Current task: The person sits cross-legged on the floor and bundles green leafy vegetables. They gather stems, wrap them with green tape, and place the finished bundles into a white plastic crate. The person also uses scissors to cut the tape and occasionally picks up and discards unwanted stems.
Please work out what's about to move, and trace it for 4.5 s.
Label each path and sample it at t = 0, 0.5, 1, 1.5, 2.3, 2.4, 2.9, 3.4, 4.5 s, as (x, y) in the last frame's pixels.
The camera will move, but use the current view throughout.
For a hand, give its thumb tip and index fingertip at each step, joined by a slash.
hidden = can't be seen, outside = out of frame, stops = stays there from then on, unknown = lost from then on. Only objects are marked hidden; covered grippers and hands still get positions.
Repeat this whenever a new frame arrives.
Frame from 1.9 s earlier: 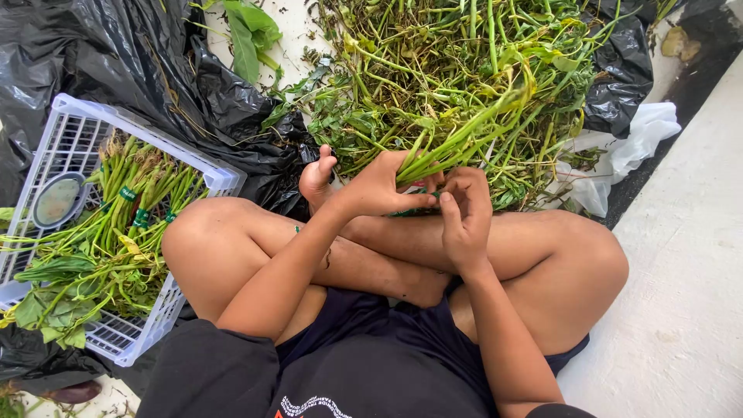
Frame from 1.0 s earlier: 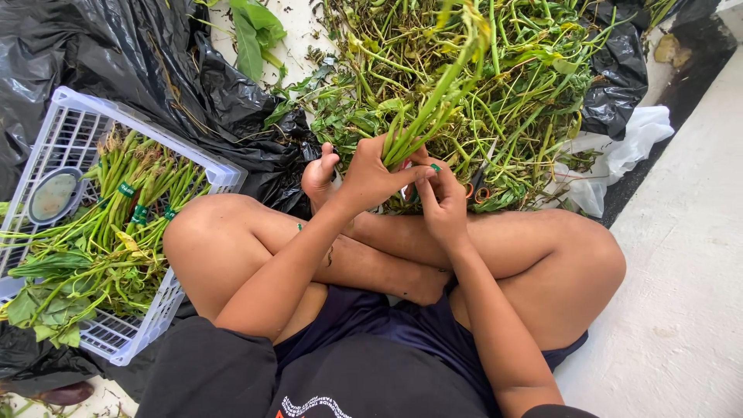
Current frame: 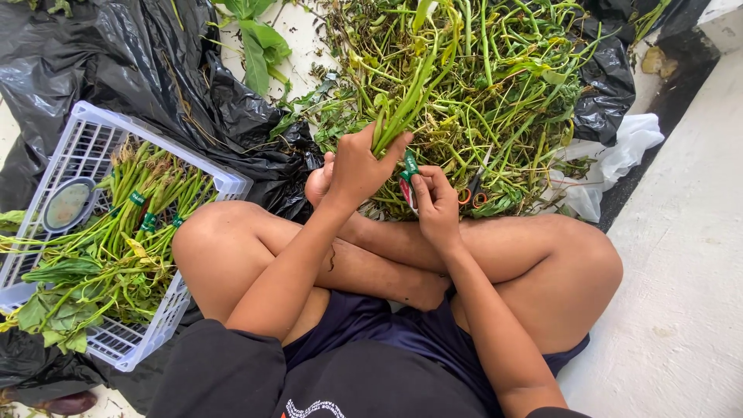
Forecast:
bunch of green leafy stems: (404, 111) (410, 124) (430, 136) (423, 140) (424, 140) (424, 140) (427, 139) (422, 135) (415, 134)
roll of green tape: (410, 188) (414, 194) (425, 193) stops
left hand: (405, 134)/(394, 145) (401, 133)/(405, 160) (415, 159)/(426, 159) (423, 158)/(425, 129) (436, 176)/(426, 167) (435, 181)/(427, 169) (424, 167)/(424, 169) (419, 156)/(417, 159) (419, 148)/(415, 154)
right hand: (415, 178)/(408, 174) (416, 183)/(412, 187) (432, 173)/(425, 182) (431, 173)/(426, 183) (436, 170)/(429, 182) (437, 172)/(431, 181) (434, 172)/(429, 181) (427, 174)/(423, 180) (430, 171)/(432, 162)

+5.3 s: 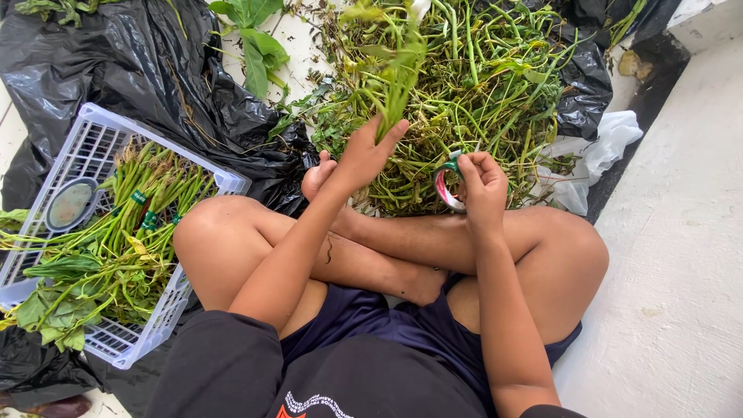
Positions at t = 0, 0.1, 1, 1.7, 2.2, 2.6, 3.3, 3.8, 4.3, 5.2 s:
bunch of green leafy stems: (390, 110) (408, 111) (432, 145) (434, 140) (433, 135) (428, 120) (426, 137) (444, 152) (436, 177) (491, 282)
roll of green tape: (452, 183) (446, 186) (429, 192) (432, 189) (434, 188) (442, 173) (431, 177) hidden hidden (425, 290)
left hand: (403, 117)/(399, 135) (404, 119)/(410, 145) (414, 144)/(430, 145) (413, 149)/(427, 141) (417, 140)/(427, 139) (408, 126)/(428, 131) (406, 131)/(422, 154) (434, 173)/(435, 180) (430, 190)/(434, 167) (497, 315)/(507, 281)
right hand: (463, 157)/(461, 162) (454, 160)/(452, 165) (429, 157)/(428, 168) (429, 155)/(428, 169) (430, 158)/(428, 156) (429, 165)/(432, 146) (421, 170)/(422, 165) (431, 188)/(434, 183) (448, 222)/(431, 205) (481, 298)/(474, 292)

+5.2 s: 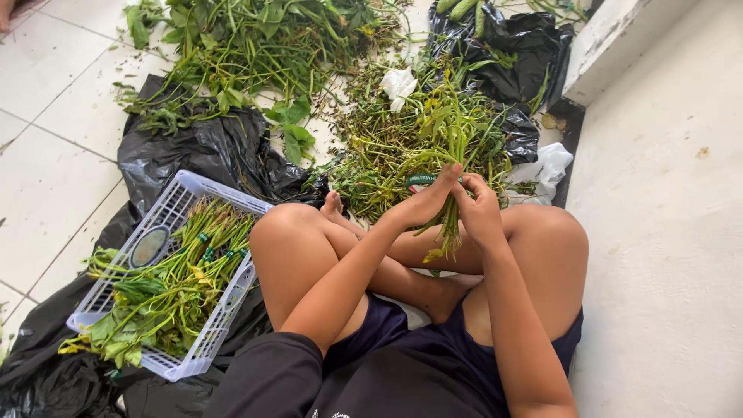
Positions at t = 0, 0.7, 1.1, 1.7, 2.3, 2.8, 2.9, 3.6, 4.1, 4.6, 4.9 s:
bunch of green leafy stems: (454, 168) (436, 176) (434, 164) (431, 168) (416, 161) (415, 164) (417, 164) (426, 185) (400, 180) (387, 154) (390, 144)
roll of green tape: (421, 183) (418, 194) (421, 178) (418, 178) (402, 167) (405, 172) (405, 170) (438, 157) (420, 172) (412, 158) (413, 149)
left hand: (454, 160)/(468, 181) (414, 199)/(406, 192) (429, 180)/(417, 176) (426, 183)/(414, 178) (413, 168)/(400, 168) (416, 175)/(408, 172) (413, 174)/(407, 172) (427, 138)/(429, 150) (401, 177)/(405, 188) (387, 160)/(393, 160) (385, 149)/(393, 156)
right hand: (453, 181)/(450, 188) (434, 189)/(437, 190) (435, 172)/(430, 177) (433, 174)/(430, 177) (420, 175)/(421, 167) (421, 178)/(420, 171) (423, 176)/(421, 169) (428, 185)/(422, 193) (407, 177)/(397, 196) (418, 159)/(414, 162) (420, 147)/(418, 152)

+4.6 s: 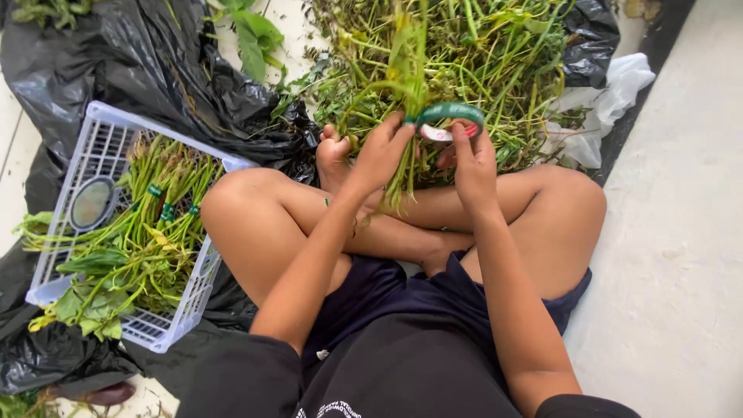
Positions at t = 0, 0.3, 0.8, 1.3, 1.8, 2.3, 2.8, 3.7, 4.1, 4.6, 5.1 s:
bunch of green leafy stems: (410, 110) (416, 95) (385, 80) (378, 72) (347, 69) (361, 111) (363, 113) (376, 125) (375, 127) (368, 118) (358, 91)
roll of green tape: (450, 122) (457, 112) (423, 98) (414, 103) (393, 98) (402, 140) (405, 128) (425, 132) (427, 116) (408, 108) (382, 87)
black and orange scissors: hidden (458, 146) (462, 127) (467, 124) (473, 122) (464, 150) (430, 170) (426, 155) (430, 142) (424, 141) (404, 163)
left hand: (409, 126)/(418, 118) (407, 107)/(419, 116) (384, 84)/(402, 87) (393, 84)/(370, 77) (375, 89)/(362, 82) (380, 130)/(377, 143) (377, 120)/(378, 151) (394, 146)/(399, 138) (391, 143)/(381, 146) (382, 114)/(384, 129) (373, 94)/(382, 119)
right hand: (460, 127)/(453, 127) (467, 109)/(463, 114) (461, 124)/(468, 114) (458, 137)/(478, 124) (472, 141)/(489, 123) (467, 162)/(480, 142) (434, 183)/(427, 160) (420, 141)/(417, 151) (416, 129)/(425, 134) (401, 151)/(414, 143) (390, 176)/(404, 167)

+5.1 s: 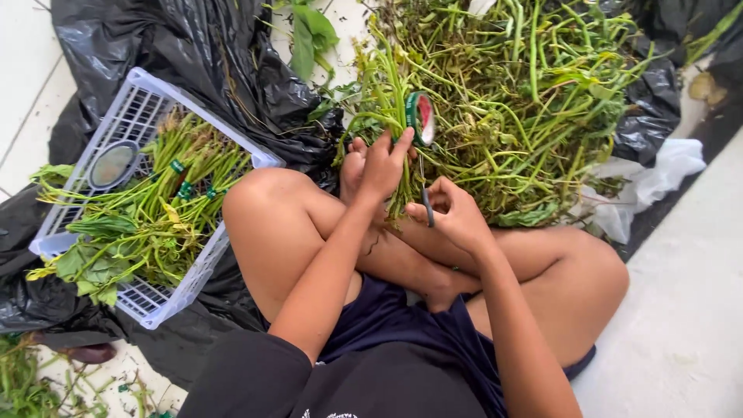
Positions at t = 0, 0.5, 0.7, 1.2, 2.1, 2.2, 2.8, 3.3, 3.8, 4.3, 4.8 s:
bunch of green leafy stems: (397, 122) (408, 119) (400, 120) (379, 126) (395, 123) (394, 124) (397, 122) (395, 132) (150, 169) (126, 197) (126, 197)
roll of green tape: (420, 118) (442, 121) (441, 117) (432, 115) (448, 135) stops
black and orange scissors: (426, 200) (424, 176) (419, 170) (408, 161) (473, 174) (467, 188) (439, 217) (429, 233) (175, 236) (248, 210) (477, 214)
left hand: (411, 129)/(414, 153) (424, 121)/(417, 126) (418, 115)/(414, 110) (408, 110)/(402, 101) (423, 134)/(425, 124) (421, 138)/(424, 125) (415, 167)/(411, 150) (384, 197)/(379, 188) (16, 259)/(3, 228) (207, 256)/(176, 223) (453, 244)/(442, 189)
right hand: (411, 211)/(425, 204) (409, 191)/(421, 182) (403, 180)/(417, 167) (394, 171)/(406, 155) (455, 185)/(480, 188) (463, 206)/(479, 185) (416, 223)/(443, 198) (403, 236)/(437, 213) (151, 254)/(159, 201) (240, 241)/(250, 194) (475, 221)/(474, 208)

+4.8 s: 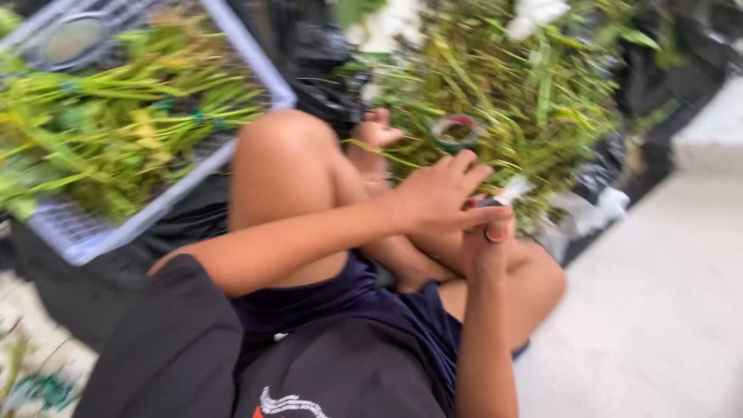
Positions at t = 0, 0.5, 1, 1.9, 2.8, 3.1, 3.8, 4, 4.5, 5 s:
black and orange scissors: (497, 209) (487, 215) (501, 207) (488, 207) (487, 182) (487, 175) (487, 168) (484, 172) (481, 174) (441, 135)
left hand: (503, 218)/(486, 174) (488, 237)/(472, 215) (498, 227)/(490, 207) (491, 219)/(487, 207) (502, 187)/(487, 189) (499, 175)/(480, 182) (502, 171)/(473, 177) (477, 182)/(476, 179) (501, 208)/(468, 181) (443, 155)/(436, 129)
right hand: (495, 214)/(493, 203) (467, 215)/(479, 221) (485, 200)/(486, 211) (477, 209)/(485, 215) (475, 218)/(495, 199) (457, 221)/(469, 208) (508, 219)/(503, 209) (501, 222)/(518, 209) (479, 231)/(481, 221) (445, 214)/(445, 203)

